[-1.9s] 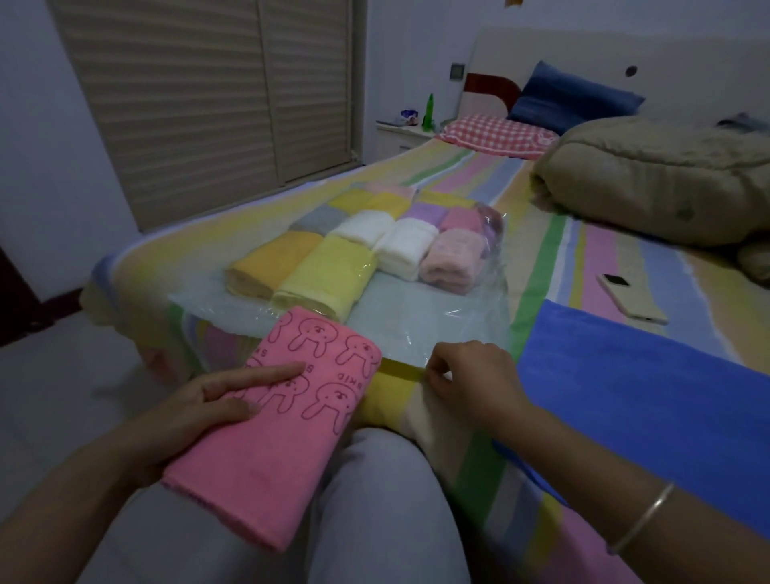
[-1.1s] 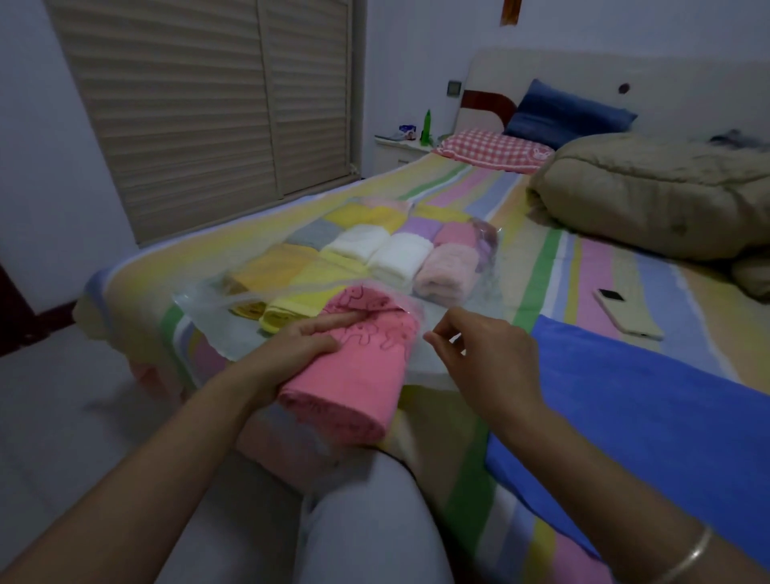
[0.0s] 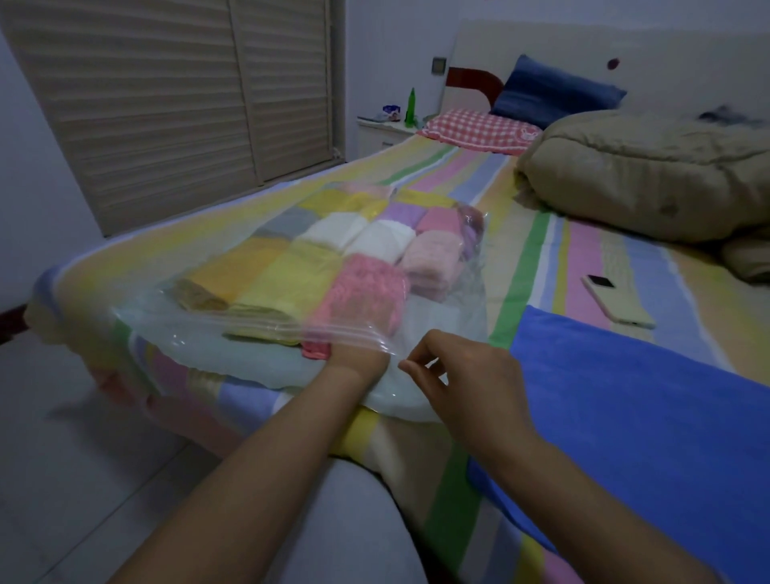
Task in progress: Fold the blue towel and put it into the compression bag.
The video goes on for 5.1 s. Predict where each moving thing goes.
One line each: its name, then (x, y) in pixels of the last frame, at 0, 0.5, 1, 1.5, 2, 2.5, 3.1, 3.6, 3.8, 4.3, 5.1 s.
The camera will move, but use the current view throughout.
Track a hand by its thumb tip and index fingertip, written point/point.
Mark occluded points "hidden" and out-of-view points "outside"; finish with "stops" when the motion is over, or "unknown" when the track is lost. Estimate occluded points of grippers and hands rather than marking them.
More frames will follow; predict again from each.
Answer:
pink rabbit-print towel: (359, 303) (395, 308) stops
blue rabbit-print towel: (662, 434) (662, 434) (662, 434) outside (659, 480) (642, 479) (634, 479) (644, 464) (638, 463) (667, 474) (700, 482)
clear plastic compression bag: (337, 279) (358, 277) stops
left hand: (375, 362)/(366, 356) (457, 494)/(445, 467) outside outside (685, 445)/(703, 469) (705, 477)/(698, 426) (612, 447)/(605, 407) (517, 419)/(526, 378) (498, 408)/(518, 375) (514, 450)/(519, 406) outside
right hand: (402, 361)/(418, 366) (477, 416)/(474, 422) outside outside outside (700, 356)/(699, 327) (669, 309)/(661, 304) (558, 298)/(556, 299) (554, 305)/(552, 305) (616, 364)/(621, 337) outside

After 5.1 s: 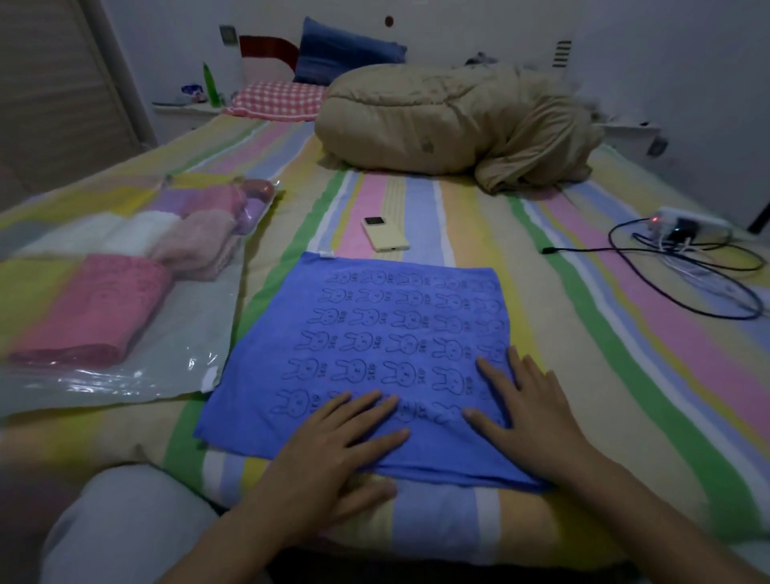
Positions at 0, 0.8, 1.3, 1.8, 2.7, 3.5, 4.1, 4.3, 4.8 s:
blue rabbit-print towel: (379, 355) (384, 355) (387, 352) (412, 353) (363, 359) (349, 345) (384, 376) (388, 373) (389, 363)
left hand: (396, 476)/(408, 429) (537, 487)/(511, 428) (539, 443)/(562, 408) (509, 373)/(523, 390) (269, 429)/(298, 378) (358, 475)/(358, 412) (307, 412)/(328, 391) (324, 367)/(318, 386) (355, 406)/(361, 365)
right hand: (471, 408)/(480, 349) (502, 320)/(497, 305) (508, 297)/(494, 279) (531, 279)/(518, 262) (326, 271)/(328, 256) (405, 442)/(381, 406) (479, 408)/(457, 398) (452, 371)/(462, 393) (461, 374)/(473, 366)

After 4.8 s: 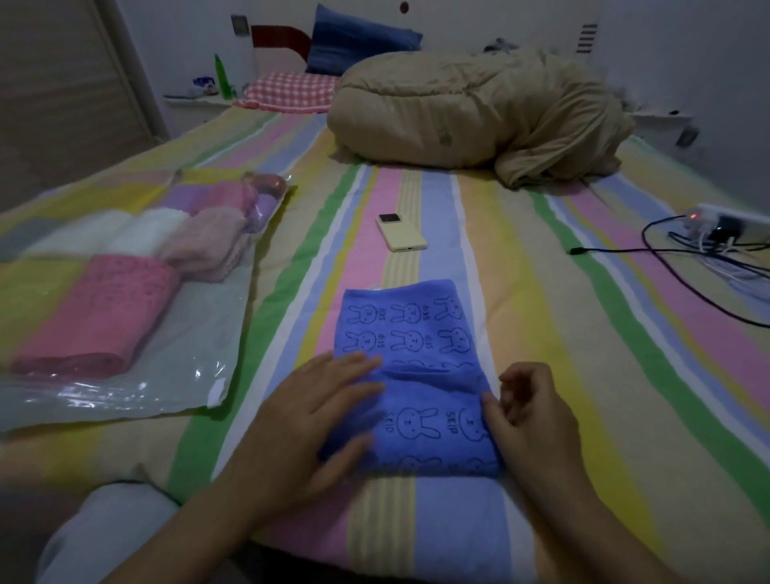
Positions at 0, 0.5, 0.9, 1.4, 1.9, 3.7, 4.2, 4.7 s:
blue rabbit-print towel: (409, 379) (407, 365) (401, 368) (408, 382) (382, 375) outside (84, 299) (10, 294)
left hand: (373, 428)/(380, 382) (341, 449)/(370, 380) (337, 355)/(339, 369) (375, 329)/(346, 308) (405, 367)/(391, 347) outside (136, 314)/(149, 310) (142, 315)/(176, 326)
right hand: (487, 391)/(501, 383) (474, 448)/(448, 381) (480, 367)/(465, 362) (473, 366)/(500, 365) (439, 346)/(462, 307) (97, 387)/(75, 331) (93, 350)/(53, 295) (130, 380)/(93, 335)

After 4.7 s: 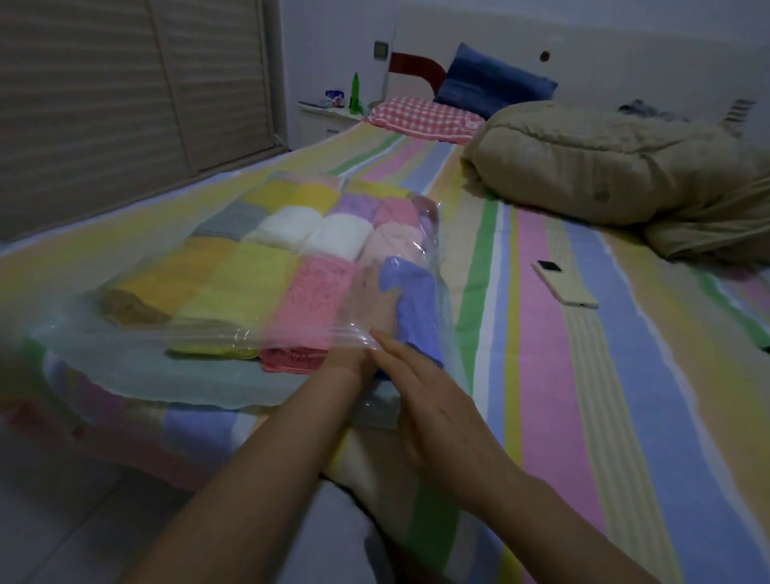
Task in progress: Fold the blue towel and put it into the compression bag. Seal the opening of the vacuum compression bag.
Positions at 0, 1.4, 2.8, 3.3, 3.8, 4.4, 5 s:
blue rabbit-print towel: (409, 307) (482, 340) stops
clear plastic compression bag: (295, 277) (322, 285) (325, 285) (329, 285) (349, 292) (345, 292) (353, 295)
left hand: (396, 328)/(415, 344) (513, 462)/(503, 446) (506, 402)/(521, 436) (495, 397)/(508, 433) (444, 398)/(444, 436) (445, 396)/(461, 431) (379, 400)/(379, 440)
right hand: (412, 398)/(373, 341) (519, 389)/(530, 424) (508, 389)/(501, 427) (509, 396)/(506, 423) (558, 401)/(575, 439) (453, 405)/(439, 431) (468, 409)/(487, 440)

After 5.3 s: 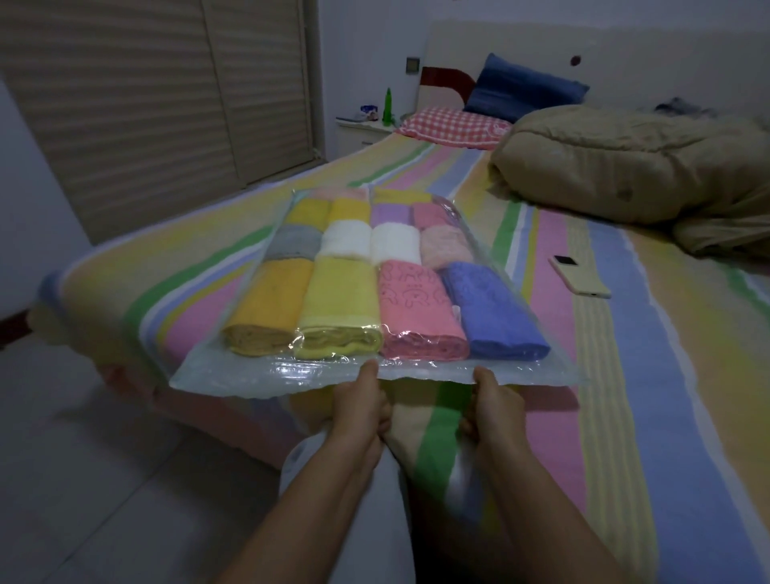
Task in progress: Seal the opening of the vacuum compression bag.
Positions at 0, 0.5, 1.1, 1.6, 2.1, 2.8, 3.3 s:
clear plastic compression bag: (375, 279) (370, 280) (362, 282) (354, 284) (349, 286) stops
left hand: (376, 363)/(367, 385) (365, 360)/(360, 388) (267, 366)/(250, 395) (237, 368)/(218, 396) (217, 373)/(196, 401) (197, 364)/(176, 395) (188, 363)/(157, 399)
right hand: (474, 367)/(476, 393) (377, 363)/(372, 384) (385, 367)/(382, 379) (327, 345)/(321, 389) (249, 376)/(229, 396) (244, 372)/(221, 383) (242, 363)/(213, 380)

